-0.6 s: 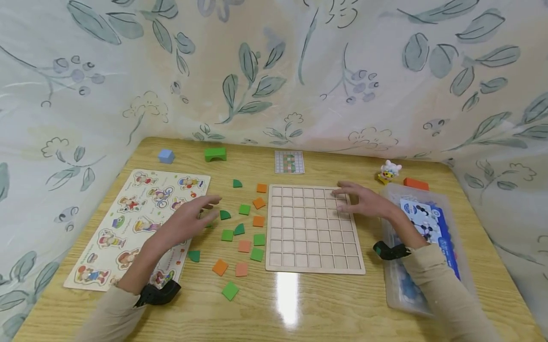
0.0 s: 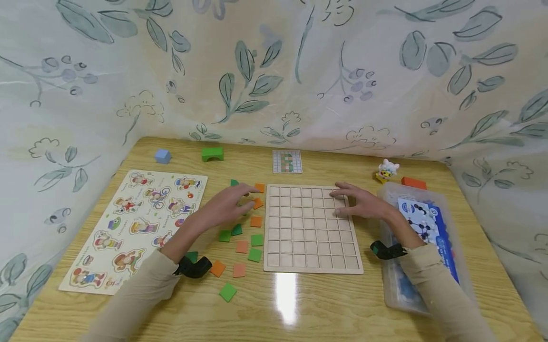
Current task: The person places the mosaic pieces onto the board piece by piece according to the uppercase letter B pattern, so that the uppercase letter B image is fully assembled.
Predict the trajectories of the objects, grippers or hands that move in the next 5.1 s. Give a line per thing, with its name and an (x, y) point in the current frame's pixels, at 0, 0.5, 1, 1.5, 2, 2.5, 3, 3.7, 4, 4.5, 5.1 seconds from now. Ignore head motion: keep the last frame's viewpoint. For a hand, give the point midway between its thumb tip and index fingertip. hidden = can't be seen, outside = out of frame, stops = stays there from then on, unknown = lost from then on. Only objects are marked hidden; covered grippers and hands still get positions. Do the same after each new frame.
orange square tile: (218, 269) (218, 269) (218, 269) (218, 269) (218, 269) (218, 269) (218, 269) (218, 270) (218, 271) (221, 267) (226, 262)
left hand: (258, 199) (248, 210) (236, 227) (228, 253) (225, 259) (221, 263) (225, 269) (225, 272) (226, 275) (227, 270) (232, 266)

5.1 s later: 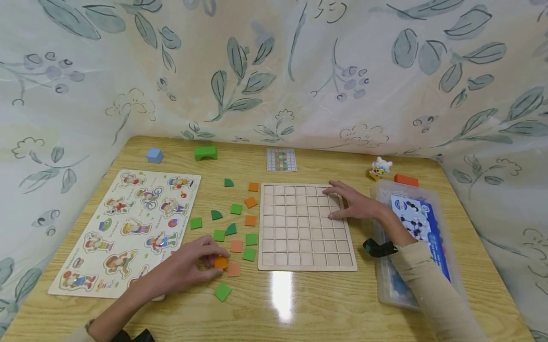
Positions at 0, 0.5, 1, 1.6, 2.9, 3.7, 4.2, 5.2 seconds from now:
orange square tile: (221, 262) (241, 252) (251, 241) (266, 220) (285, 203) (291, 197) stops
left hand: (227, 266) (246, 257) (256, 245) (271, 223) (291, 207) (299, 200) stops

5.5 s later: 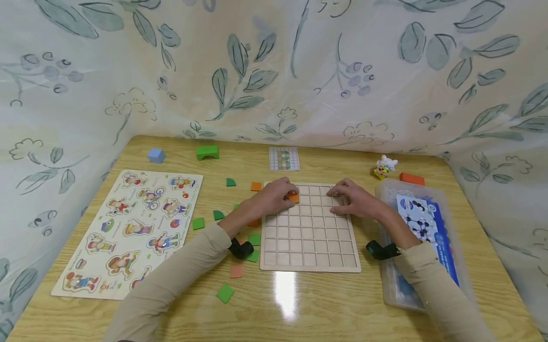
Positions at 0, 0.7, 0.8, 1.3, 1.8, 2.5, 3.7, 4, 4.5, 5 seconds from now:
left hand: (299, 199) (299, 201) (299, 202) (298, 200) (300, 200) (299, 199) (190, 233) (190, 235) (194, 239) (210, 237)

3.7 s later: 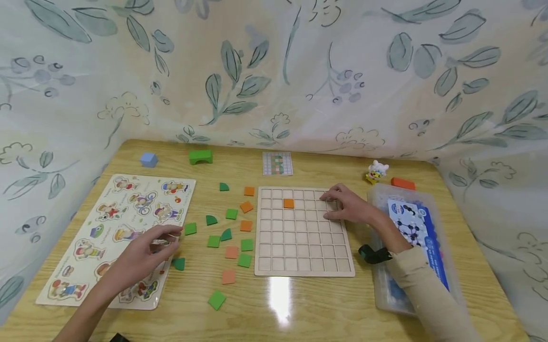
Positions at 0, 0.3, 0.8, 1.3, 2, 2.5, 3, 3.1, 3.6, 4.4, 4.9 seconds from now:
left hand: (182, 238) (182, 239) (186, 244) (202, 241) (209, 240) (213, 243) (213, 243) (212, 243) (212, 242) (217, 241) (220, 242)

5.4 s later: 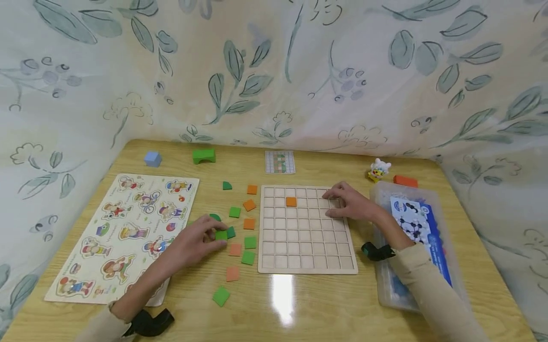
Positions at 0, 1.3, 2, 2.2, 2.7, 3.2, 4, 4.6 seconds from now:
light green square tile: (221, 235) (302, 197) (306, 199) (304, 198) (304, 200) stops
left hand: (228, 237) (310, 200) (313, 201) (311, 201) (311, 202) (310, 205) (298, 210) (244, 215)

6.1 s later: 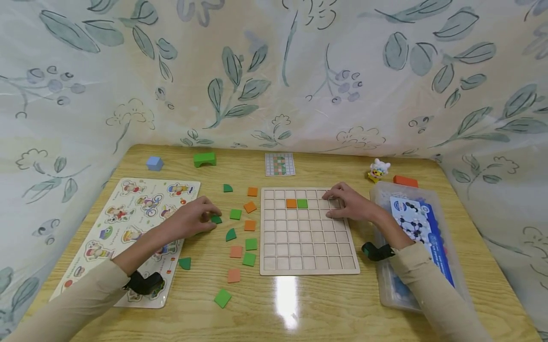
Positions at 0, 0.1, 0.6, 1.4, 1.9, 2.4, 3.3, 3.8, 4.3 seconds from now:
dark green quarter-circle tile: (216, 219) (216, 220) (216, 218) (254, 208) (302, 200) (313, 202) stops
left hand: (219, 222) (219, 222) (220, 222) (257, 211) (304, 204) (318, 207) stops

